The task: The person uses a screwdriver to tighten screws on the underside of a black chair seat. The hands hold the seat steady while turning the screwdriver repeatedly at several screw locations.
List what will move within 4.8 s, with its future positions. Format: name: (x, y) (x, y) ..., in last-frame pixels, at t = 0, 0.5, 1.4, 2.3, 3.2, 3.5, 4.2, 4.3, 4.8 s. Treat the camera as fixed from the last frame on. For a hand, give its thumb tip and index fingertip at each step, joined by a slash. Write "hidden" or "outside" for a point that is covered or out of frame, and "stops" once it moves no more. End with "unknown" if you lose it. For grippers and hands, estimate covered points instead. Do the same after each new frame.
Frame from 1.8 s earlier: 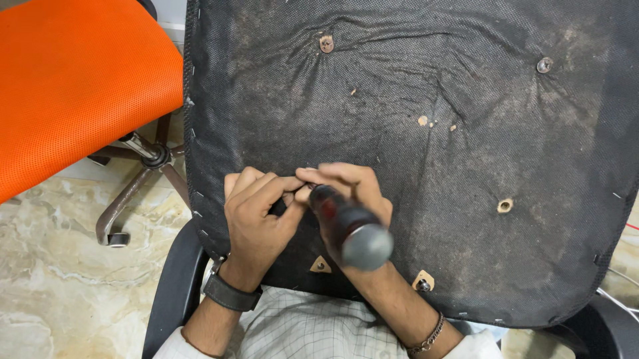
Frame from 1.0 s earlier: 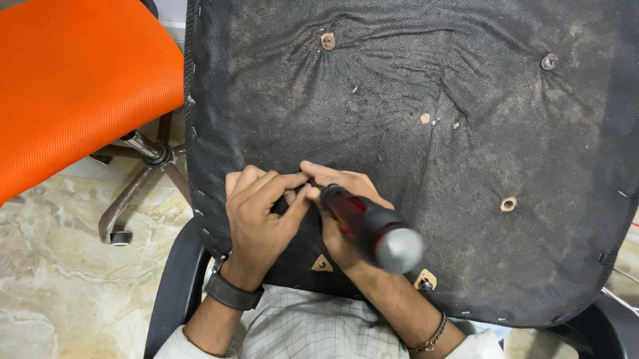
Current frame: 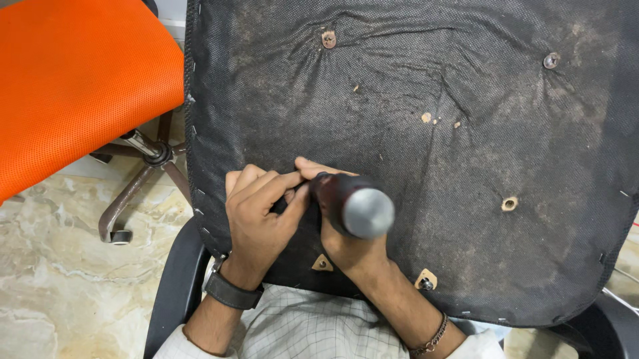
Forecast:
red and black screwdriver: (339, 196) (372, 151) (390, 195) (416, 175) (418, 187) (421, 183) (417, 190) (413, 202) (417, 187)
left hand: (308, 184)/(304, 179) (316, 183)/(309, 175) (315, 184)/(309, 175) (317, 184)/(311, 171) (317, 185)/(311, 172) (319, 184)/(310, 172) (319, 184)/(315, 173) stops
right hand: (316, 190)/(310, 174) (325, 176)/(322, 161) (344, 204)/(368, 157) (384, 192)/(409, 165) (406, 198)/(432, 168) (413, 189)/(442, 146) (417, 196)/(420, 168) (408, 206)/(438, 171) (439, 189)/(467, 156)

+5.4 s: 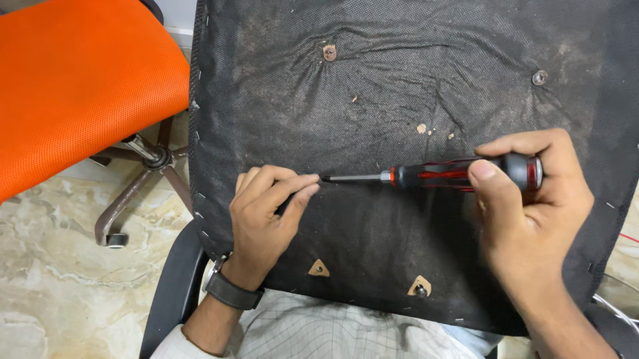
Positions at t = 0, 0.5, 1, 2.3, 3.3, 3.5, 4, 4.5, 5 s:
red and black screwdriver: (437, 176) (427, 190) (415, 196) (405, 194) (336, 157) (330, 156) (363, 134) (350, 144) (420, 187)
small dark screw: (323, 178) hidden hidden hidden hidden hidden (307, 185) stops
left hand: (315, 187)/(314, 176) (317, 191)/(318, 177) (318, 191)/(317, 177) (316, 189)/(315, 176) (308, 190)/(303, 183) (306, 191)/(300, 186) (282, 165)/(252, 127) (306, 171)/(314, 162) (315, 188)/(306, 166)
right hand: (481, 166)/(494, 160) (455, 183)/(472, 173) (447, 198)/(463, 171) (390, 201)/(420, 163) (313, 179)/(307, 172) (307, 180)/(311, 171) (319, 173)/(318, 167) (314, 178)/(318, 166) (339, 173)/(334, 174)

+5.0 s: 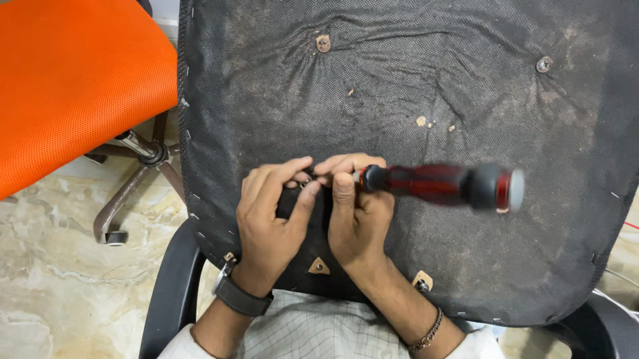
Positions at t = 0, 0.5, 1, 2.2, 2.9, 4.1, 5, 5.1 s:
red and black screwdriver: (419, 182) (416, 174) (357, 154) (379, 190) (375, 196) (373, 182) (348, 188) (352, 182)
left hand: (312, 184)/(302, 161) (320, 190)/(297, 147) (312, 196)/(304, 160) (308, 190)/(302, 168) (305, 188)/(301, 177) (308, 192)/(298, 185) stops
right hand: (336, 168)/(330, 170) (336, 170)/(329, 177) (309, 180)/(310, 156) (315, 184)/(320, 180) (313, 186)/(320, 182) (313, 186)/(314, 181) (309, 193)/(308, 182) (307, 191)/(307, 181)

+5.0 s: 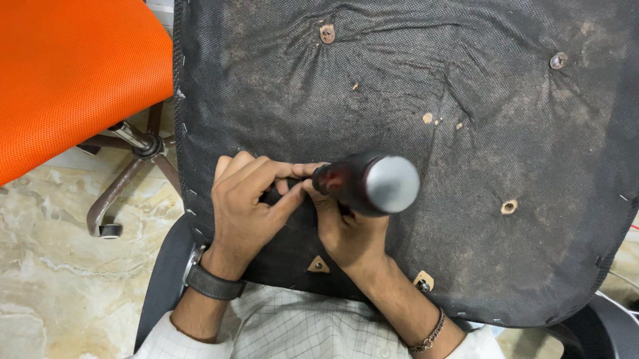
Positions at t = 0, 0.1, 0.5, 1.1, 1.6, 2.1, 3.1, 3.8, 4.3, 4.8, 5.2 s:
red and black screwdriver: (349, 182) (354, 175) (360, 173) (366, 172) (363, 174) (363, 174) (351, 187) (421, 214) (413, 145) (367, 189) (320, 213)
right hand: (309, 186)/(308, 175) (307, 184)/(307, 174) (307, 181)/(307, 171) (306, 179)/(306, 170) (307, 181)/(307, 169) (304, 181)/(305, 172) (304, 184)/(304, 175) (334, 182)/(330, 172) (331, 174)/(326, 175) (305, 183)/(306, 182) (300, 196)/(314, 184)

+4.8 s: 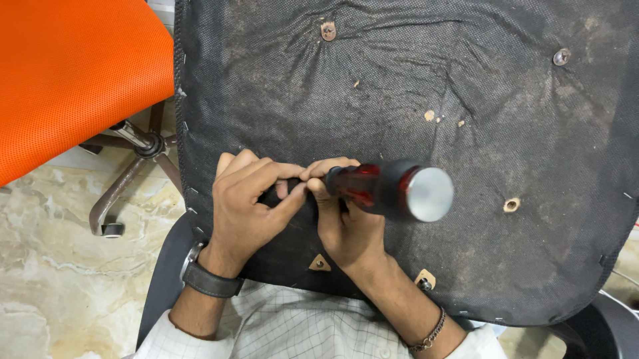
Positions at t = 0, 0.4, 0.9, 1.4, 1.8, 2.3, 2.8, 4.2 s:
red and black screwdriver: (369, 186) (322, 211) (313, 179) (356, 189) (370, 162) (438, 113) outside (415, 68)
black chair seat: (416, 125) (416, 125) (416, 125) (416, 125) (416, 125) (416, 125) (413, 117) (406, 139)
left hand: (306, 184)/(302, 174) (304, 182)/(297, 181) (300, 184)/(294, 180) (307, 184)/(298, 182) (308, 183)/(296, 182) (303, 172)/(292, 169) (219, 110)/(225, 109) (303, 241)/(303, 190)
right hand: (307, 180)/(308, 180) (302, 194)/(317, 182) (308, 184)/(306, 175) (306, 181)/(317, 161) (316, 174)/(312, 167) (370, 162)/(354, 164) outside/(624, 159) (442, 142)/(427, 159)

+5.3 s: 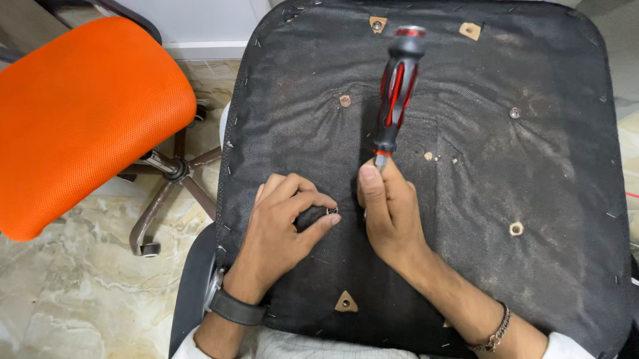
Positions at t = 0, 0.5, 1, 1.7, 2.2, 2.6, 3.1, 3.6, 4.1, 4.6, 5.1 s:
red and black screwdriver: (392, 113) (405, 157) (378, 159) (370, 172) (376, 157) (360, 175) (360, 183) (355, 203) (370, 176) (372, 166) (352, 184)
left hand: (337, 222)/(332, 206) (338, 221)/(332, 208) (337, 218)/(328, 207) (342, 224)/(332, 214) (344, 221)/(331, 211) (338, 220)/(329, 214) (336, 223)/(328, 219) (335, 219)/(326, 214) (341, 219)/(335, 212) (343, 219)/(330, 211) (344, 218)/(328, 215)
right hand: (369, 169)/(362, 192) (355, 189)/(344, 203) (340, 196)/(336, 201) (336, 208)/(354, 203) (340, 202)/(354, 201) (334, 208)/(349, 204) (335, 213)/(348, 204) (334, 213)/(344, 204) (342, 206)/(347, 205) (343, 205)/(344, 194) (335, 211)/(343, 205)

